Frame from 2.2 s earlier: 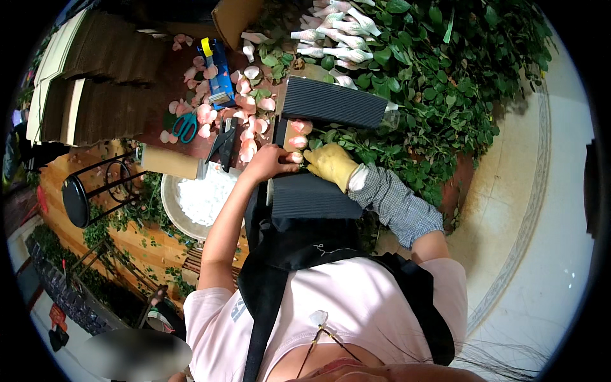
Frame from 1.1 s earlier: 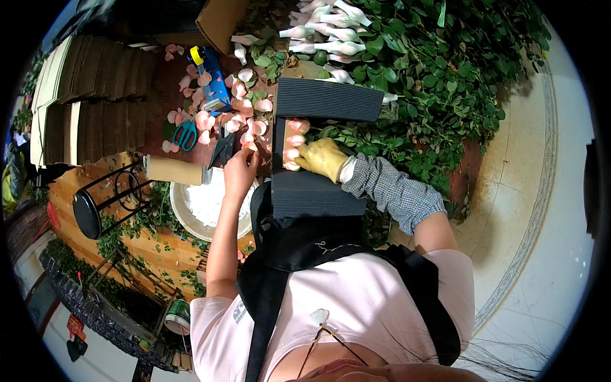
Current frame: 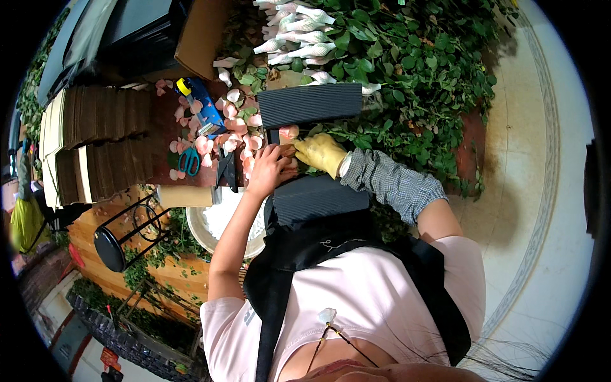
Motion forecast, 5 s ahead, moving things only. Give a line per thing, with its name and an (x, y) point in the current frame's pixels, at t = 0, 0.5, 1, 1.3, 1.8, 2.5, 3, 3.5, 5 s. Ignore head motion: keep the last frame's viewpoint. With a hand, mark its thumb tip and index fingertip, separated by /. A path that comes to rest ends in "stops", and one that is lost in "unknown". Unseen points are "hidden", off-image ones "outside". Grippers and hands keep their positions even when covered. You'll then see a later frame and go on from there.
left hand: (292, 173)/(289, 161) (286, 148)/(277, 139) (293, 147)/(282, 138) (292, 147)/(281, 138) (280, 136)/(275, 132) (275, 138)/(274, 131) (259, 143)/(263, 154) (288, 157)/(291, 151) (294, 145)/(298, 152)
right hand: (298, 153)/(301, 146) (309, 154)/(301, 140) (303, 140)/(299, 128) (301, 147)/(299, 134) (298, 147)/(298, 133) (298, 146)/(298, 132) (295, 156)/(296, 136) (301, 153)/(299, 134) (157, 18)/outside

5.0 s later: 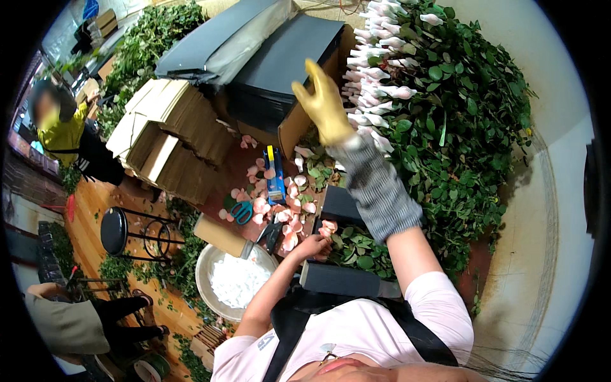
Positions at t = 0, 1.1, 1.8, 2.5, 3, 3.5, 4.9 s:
black corrugated sheet: (284, 53) (369, 199) (371, 196) (345, 230) (339, 232) (337, 232) (344, 232)
brown cardboard strip: hidden hidden hidden hidden (125, 139) (128, 132) (267, 234)
left hand: (331, 238)/(331, 245) (318, 240)/(318, 239) (351, 230)/(346, 218) (351, 197)/(345, 199) (147, 149)/(137, 146) (155, 151)/(133, 129) (266, 253)/(269, 206)
right hand: (296, 91)/(313, 66) (369, 255)/(376, 260) (329, 256)/(325, 228) (336, 255)/(333, 227) stops

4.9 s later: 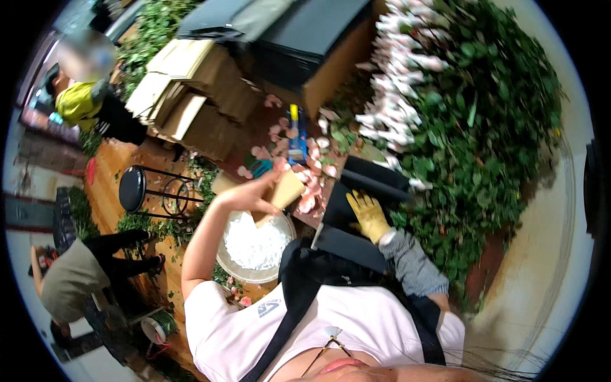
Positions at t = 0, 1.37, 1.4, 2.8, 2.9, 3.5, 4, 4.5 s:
black corrugated sheet: (359, 199) (381, 191) stops
brown cardboard strip: (279, 194) (351, 204) (350, 203) (359, 200) stops
pink rose with leafy stem: hidden (454, 207) (454, 207) (445, 205) (462, 209) (481, 240) (386, 235) (374, 229)
left hand: (278, 214)/(283, 166) (332, 214)/(329, 209) (331, 215)/(329, 210) (331, 226)/(331, 217) (332, 226)/(332, 217) (334, 226)/(334, 218) (330, 221)/(331, 216) (328, 219)/(338, 208)
right hand: (351, 224)/(350, 194) (353, 247)/(354, 230) (359, 248)/(357, 227) (443, 203)/(444, 200) (460, 208)/(460, 205) (492, 255)/(496, 252) (405, 243)/(402, 245) (452, 165)/(456, 150)

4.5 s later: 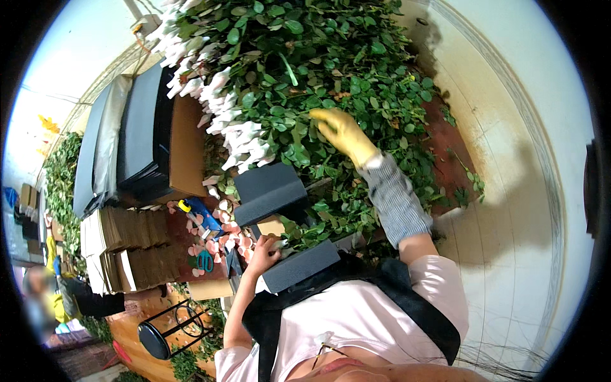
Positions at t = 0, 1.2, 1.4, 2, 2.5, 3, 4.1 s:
pink rose with leafy stem: hidden (328, 177) (322, 174) (360, 177) (329, 221) hidden hidden
pink rose with leafy stem: hidden (321, 161) (304, 167) (308, 169) (310, 159) (324, 212) (321, 219)
right hand: (320, 127)/(313, 113) (357, 152)/(355, 128) (344, 143)/(347, 116) (370, 165)/(364, 131) (334, 141)/(327, 129) (349, 208)/(347, 205) (361, 125)/(363, 115)

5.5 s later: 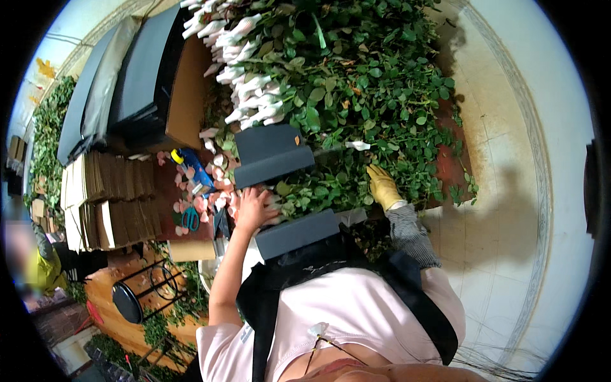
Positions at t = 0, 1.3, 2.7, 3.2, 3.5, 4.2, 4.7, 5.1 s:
pink rose with leafy stem: hidden hidden hidden hidden hidden (329, 70) (292, 178) (314, 186)
white mesh bud sleeve: hidden hidden hidden hidden hidden hidden (232, 193) (249, 190)
right hand: (370, 182)/(368, 165) (355, 100)/(355, 84) (312, 14)/(313, 8) (324, 68)/(319, 67) (325, 113)/(322, 101) (343, 65)/(333, 59) (396, 176)/(388, 169) (387, 186)/(384, 175)

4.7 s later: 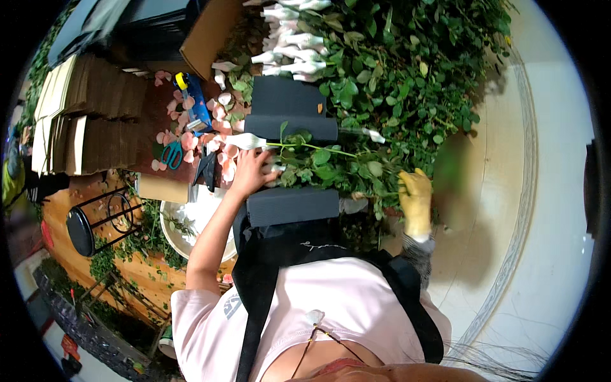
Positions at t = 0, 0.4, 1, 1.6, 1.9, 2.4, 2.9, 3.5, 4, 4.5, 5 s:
pink rose with leafy stem: (325, 151) (333, 164) (267, 137) (267, 137) (267, 137) (267, 137) (267, 137) (267, 137) (272, 138) (278, 138) (272, 139)
white mesh bud sleeve: hidden hidden hidden (270, 182) (219, 169) hidden hidden hidden hidden hidden hidden
white mesh bud sleeve: hidden hidden hidden (269, 169) (269, 169) (233, 166) hidden hidden hidden hidden hidden
white mesh bud sleeve: hidden hidden hidden (270, 156) (270, 156) (270, 156) (239, 154) hidden hidden hidden hidden
white mesh bud sleeve: (246, 141) (259, 142) (264, 139) (264, 139) (264, 139) (264, 139) (264, 139) (264, 139) (264, 139) (250, 150) hidden
left hand: (276, 175)/(270, 153) (273, 173)/(269, 153) (274, 173)/(270, 154) (265, 182)/(257, 184) (207, 164)/(214, 172) (221, 163)/(223, 164) (223, 155)/(225, 154) (247, 148)/(245, 150) (252, 149)/(251, 148) (250, 157)/(250, 158) (232, 184)/(232, 187)
right hand: (405, 183)/(401, 175) (389, 187)/(390, 176) (360, 187)/(381, 171) (288, 178)/(292, 175) (292, 183)/(296, 179) (288, 171)/(293, 167) (290, 158)/(295, 156) (306, 149)/(308, 151) (300, 142)/(306, 139) (303, 143)/(307, 137) (297, 148)/(299, 142)

